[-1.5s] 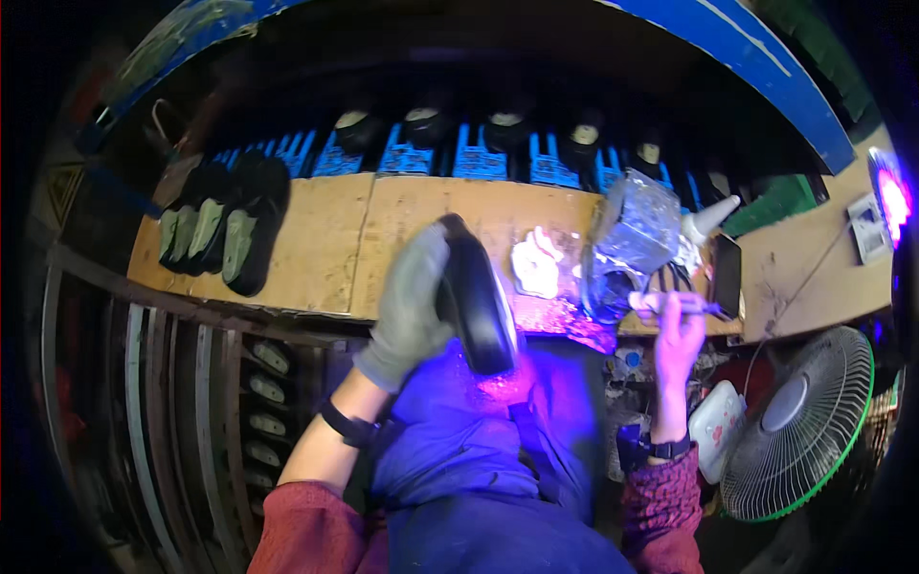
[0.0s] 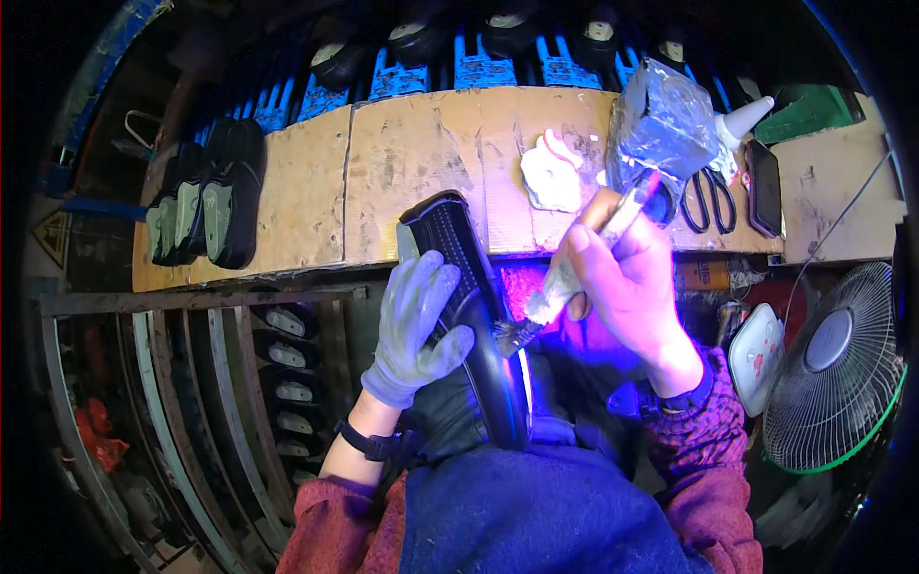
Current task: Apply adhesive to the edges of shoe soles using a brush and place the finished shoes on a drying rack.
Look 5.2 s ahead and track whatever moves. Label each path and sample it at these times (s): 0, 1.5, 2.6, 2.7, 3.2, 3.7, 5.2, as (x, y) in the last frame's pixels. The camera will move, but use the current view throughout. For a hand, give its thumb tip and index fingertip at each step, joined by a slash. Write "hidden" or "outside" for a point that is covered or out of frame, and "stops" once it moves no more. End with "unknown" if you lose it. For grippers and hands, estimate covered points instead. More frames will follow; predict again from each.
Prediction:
adhesive brush: (582, 263) (651, 249) (623, 254) (599, 253) (545, 226) (515, 351) (619, 89)
black leather shoe: (471, 316) (485, 329) (477, 258) (477, 259) (477, 262) (442, 244) (457, 259)
left hand: (472, 334)/(449, 267) (494, 406)/(491, 297) (452, 286)/(488, 266) (454, 288)/(491, 268) (457, 292)/(496, 278) (444, 287)/(448, 226) (470, 340)/(443, 273)
right hand: (555, 238)/(558, 247) (623, 240)/(636, 221) (626, 219)/(627, 230) (595, 222)/(602, 235) (512, 209)/(540, 218) (482, 400)/(505, 339) (609, 55)/(615, 72)

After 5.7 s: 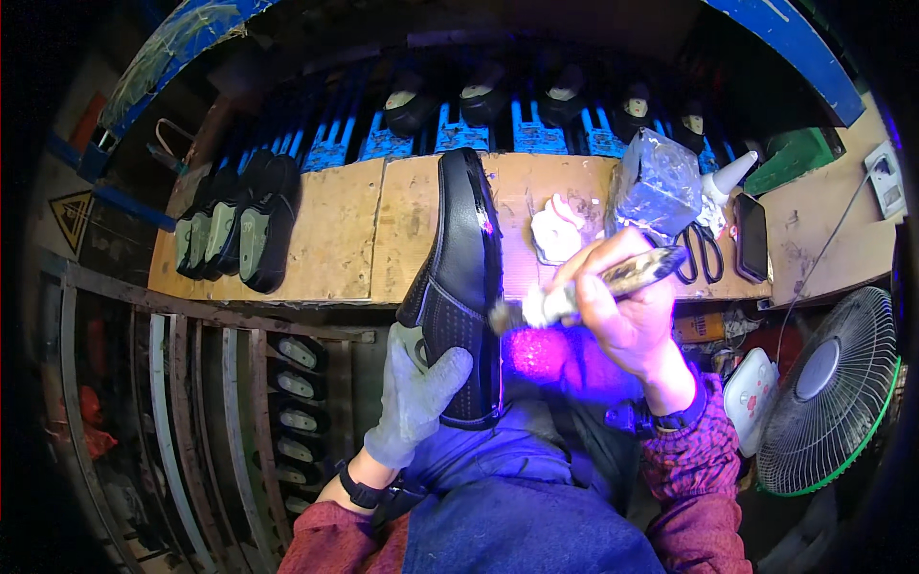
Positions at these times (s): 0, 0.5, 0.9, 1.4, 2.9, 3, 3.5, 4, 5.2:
adhesive brush: (589, 288) (558, 215) (580, 227) (609, 245) (673, 259) (668, 260) (594, 270) (530, 219) (620, 410)
crumpled white cloth: (559, 230) (550, 227) (403, 302) (554, 210) stops
black leather shoe: (459, 290) (378, 277) (358, 275) (343, 168) (375, 118) stops
black leather shoe: (267, 222) (267, 222) (267, 222) (267, 222) (319, 216) (325, 186) (480, 347) (475, 355) (490, 353)
left hand: (469, 351)/(453, 306) (340, 305)/(427, 295) (380, 346)/(405, 278) (336, 160)/(361, 157) (342, 249)/(281, 172) (365, 233)/(278, 160) (473, 369)/(465, 321) (473, 402)/(465, 347) (465, 344)/(478, 315)
right hand: (567, 272)/(578, 267) (540, 239)/(557, 216) (435, 341)/(432, 318) (595, 231)/(602, 211) (662, 258)/(669, 250) (661, 260)/(668, 251) (599, 253)/(600, 257) (521, 205)/(533, 212) (568, 424)/(601, 401)

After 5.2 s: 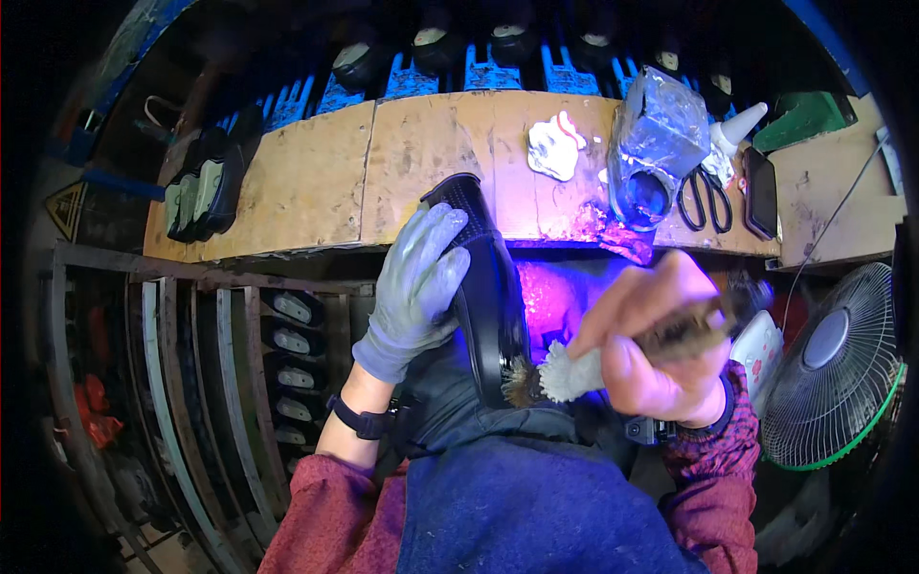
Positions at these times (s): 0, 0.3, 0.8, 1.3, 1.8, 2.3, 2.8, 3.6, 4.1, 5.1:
adhesive brush: (632, 349) (644, 333) (625, 170) (600, 250) (702, 200) (557, 186) (556, 221) (569, 210) (629, 128) (691, 187)
black leather shoe: (484, 290) (475, 260) (494, 295) (486, 270) (474, 254) (489, 245) (492, 246) (392, 236) (357, 176) (324, 69)
black leather shoe: (218, 184) (218, 184) (218, 184) (218, 184) (218, 184) (218, 184) (218, 184) (218, 184) (218, 184) (250, 158)
left hand: (460, 284)/(470, 248) (472, 294)/(456, 193) (501, 383)/(490, 262) (483, 288)/(503, 249) (430, 279)/(473, 266) (472, 272)/(487, 257) (462, 248)/(501, 244) (454, 281)/(448, 253) (315, 165)/(353, 155) (262, 177)/(237, 162)
right hand: (571, 365)/(609, 337) (595, 334)/(632, 314) (613, 146)/(619, 148) (577, 244)/(595, 232) (690, 195)/(695, 199) (543, 163)/(560, 178) (525, 213)/(555, 219) (520, 290)/(510, 239) (643, 135)/(650, 112) (687, 183)/(692, 182)

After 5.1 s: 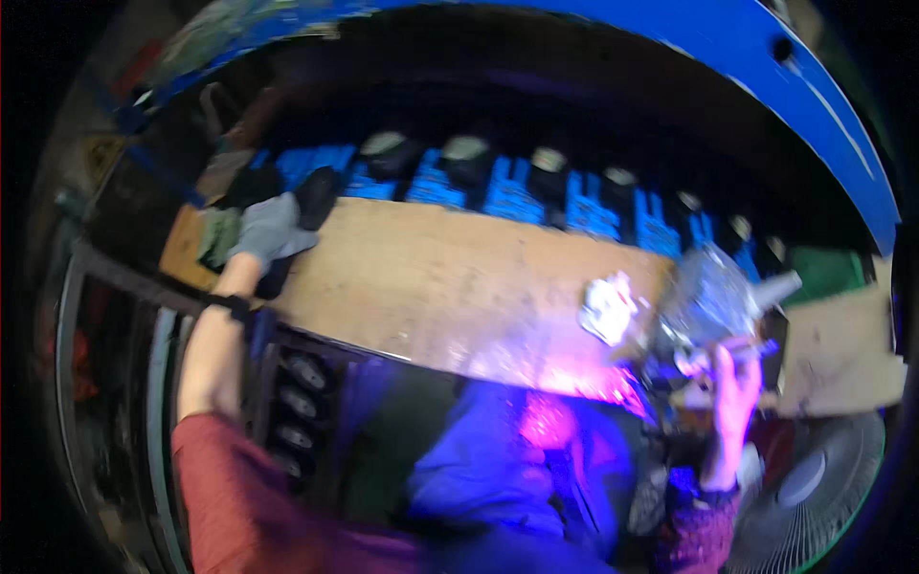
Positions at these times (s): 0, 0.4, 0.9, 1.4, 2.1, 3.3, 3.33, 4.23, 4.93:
adhesive brush: (714, 359) (701, 373) (719, 385) (590, 353) (594, 391) (670, 380) (666, 384) (712, 366) (600, 297)
black leather shoe: (302, 218) (351, 260) (532, 404) (505, 437) (512, 440) (521, 453) (520, 451) (491, 392) (527, 387)
left hand: (311, 243)/(287, 215) (343, 291)/(324, 208) (516, 389)/(509, 349) (493, 471)/(493, 421) (500, 457)/(498, 411) (516, 512)/(520, 415) (514, 510)/(518, 415) (449, 396)/(505, 388) (503, 401)/(536, 392)
right hand: (711, 355)/(715, 354) (694, 365)/(702, 362) (717, 373)/(710, 375) (573, 334)/(582, 344) (580, 371)/(585, 375) (680, 360)/(679, 361) (666, 360)/(668, 361) (701, 355)/(711, 361) (588, 281)/(601, 296)

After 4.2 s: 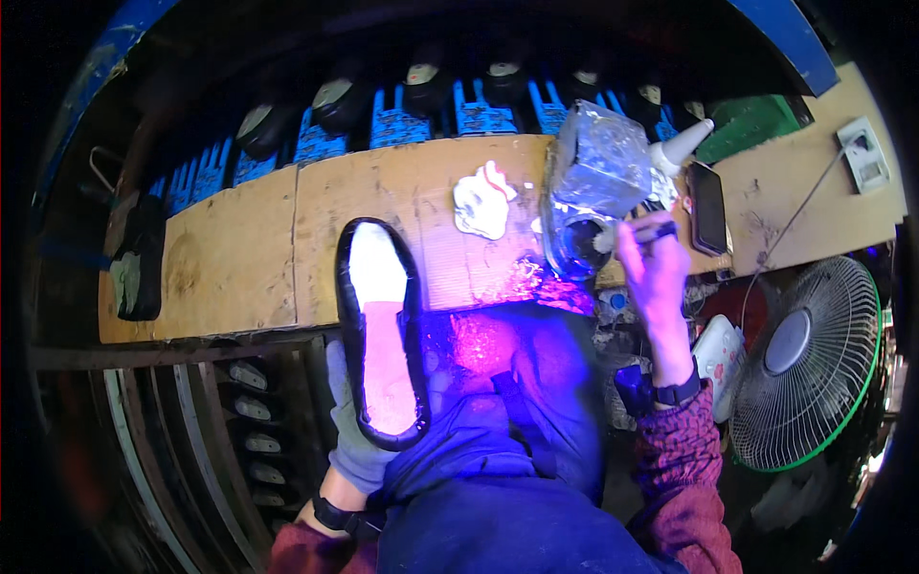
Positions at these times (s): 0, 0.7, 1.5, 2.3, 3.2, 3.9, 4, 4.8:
adhesive brush: (632, 234) (452, 189) (468, 221) (441, 453) (556, 225) (597, 181) (596, 183) (626, 243)
black leather shoe: (382, 330) (414, 312) (420, 317) (373, 246) (289, 289) (221, 145) (243, 141) (243, 141)
black leather shoe: (141, 261) (141, 261) (141, 261) (141, 261) (141, 261) (141, 261) (141, 261) (227, 259)
left hand: (344, 348)/(399, 321) (393, 335)/(432, 316) (389, 334)/(428, 316) (401, 345)/(387, 303) (263, 291)/(303, 267) (247, 125)/(221, 138) (239, 126)/(212, 142) (238, 304)/(211, 217)
right hand: (614, 225)/(628, 229) (429, 175)/(455, 188) (437, 202)/(471, 206) (415, 493)/(415, 440) (554, 243)/(560, 206) (621, 187)/(627, 169) (622, 189)/(627, 170) (615, 242)/(619, 233)

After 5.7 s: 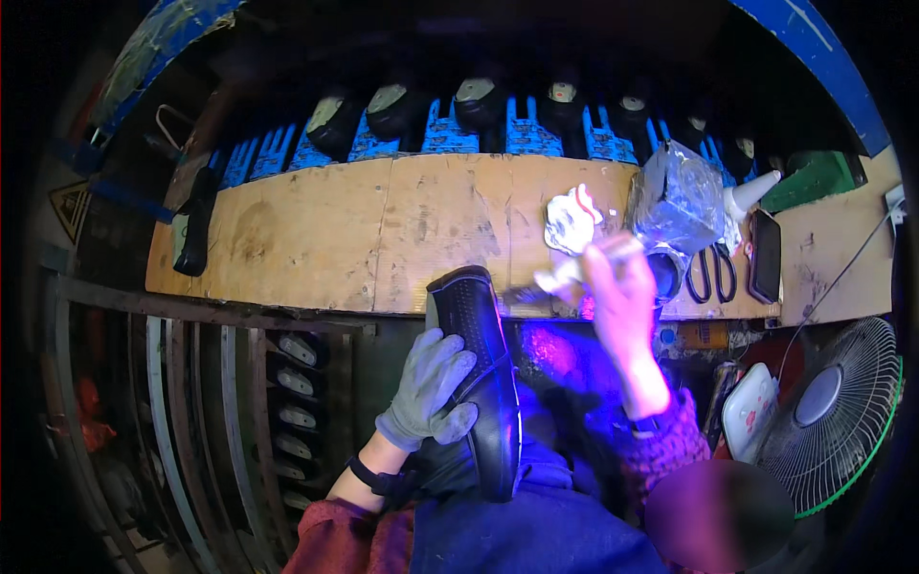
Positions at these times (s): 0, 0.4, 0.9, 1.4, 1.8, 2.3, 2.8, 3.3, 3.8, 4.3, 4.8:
adhesive brush: (574, 271) (538, 236) (561, 311) (614, 418) (645, 493) (648, 301) (614, 229) (627, 326) (709, 291) (556, 208) (570, 340)
black leather shoe: (481, 380) (478, 379) (481, 380) (491, 390) (485, 376) (495, 378) (494, 356) (490, 348) (495, 328) (492, 321) (501, 338)
left hand: (473, 411)/(467, 356) (471, 425)/(467, 371) (473, 416)/(466, 359) (471, 371)/(474, 349) (484, 366)/(458, 296) (500, 462)/(489, 336) (502, 431)/(497, 322) (471, 333)/(494, 325) (455, 341)/(482, 328) (483, 343)/(498, 331) (471, 329)/(514, 334)
right hand: (588, 254)/(591, 261) (528, 220)/(537, 230) (549, 289)/(554, 295) (580, 405)/(599, 409) (590, 489)/(630, 475) (658, 274)/(663, 271) (613, 207)/(622, 213) (634, 300)/(633, 307) (704, 276)/(702, 281) (542, 190)/(560, 211) (530, 346)/(556, 346)

